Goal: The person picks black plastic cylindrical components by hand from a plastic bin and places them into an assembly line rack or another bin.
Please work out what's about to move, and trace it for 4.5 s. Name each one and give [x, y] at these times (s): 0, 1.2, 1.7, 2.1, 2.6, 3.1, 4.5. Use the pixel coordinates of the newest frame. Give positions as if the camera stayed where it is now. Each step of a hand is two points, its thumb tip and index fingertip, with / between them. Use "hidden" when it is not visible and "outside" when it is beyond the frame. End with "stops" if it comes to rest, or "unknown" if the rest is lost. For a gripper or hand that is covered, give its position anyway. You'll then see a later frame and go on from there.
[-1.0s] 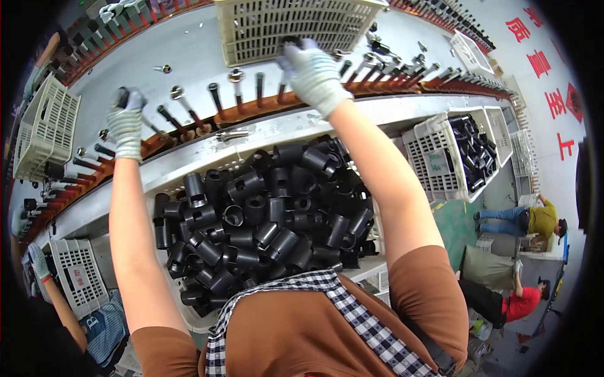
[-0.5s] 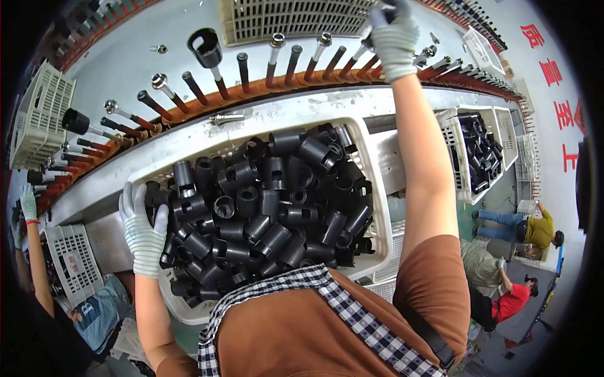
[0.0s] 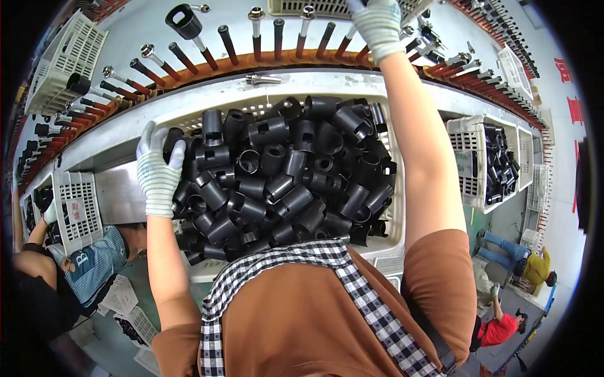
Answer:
black plastic cylinder: hidden [266, 127] [262, 122] [222, 9] [121, 52] [58, 108] [58, 108]
left hand: [180, 144]/[163, 130] [270, 142]/[272, 130] [277, 142]/[260, 89] [229, 13]/outside [202, 14]/[192, 12] [268, 149]/[280, 92] [144, 46]/[125, 47]
right hand: outside [354, 169]/[350, 150] [332, 155]/[331, 150] [332, 167]/[334, 166] [337, 165]/[337, 161] [342, 159]/[342, 152] outside

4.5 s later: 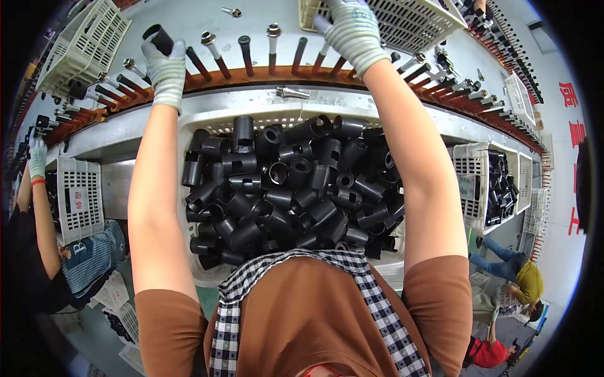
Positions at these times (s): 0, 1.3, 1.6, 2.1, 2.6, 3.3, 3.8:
black plastic cylinder: [158, 40] [63, 103] stops
black plastic cylinder: hidden [367, 137] [353, 151] [211, 14] [159, 37] [118, 66] [118, 66]
black plastic cylinder: hidden [342, 133] [338, 135] [357, 129] [321, 10] [228, 22] [228, 22]
left hand: [178, 39]/[157, 35] [292, 161]/[285, 124] [291, 171]/[281, 156] [215, 11]/[206, 9] [173, 37]/[160, 34] [231, 147]/[245, 125] [235, 137]/[254, 128]
right hand: [319, 16]/outside [344, 141]/[355, 120] [340, 150]/[336, 116] [345, 147]/[364, 116] [316, 21]/[325, 12] [315, 139]/[324, 121] [351, 168]/[346, 150]

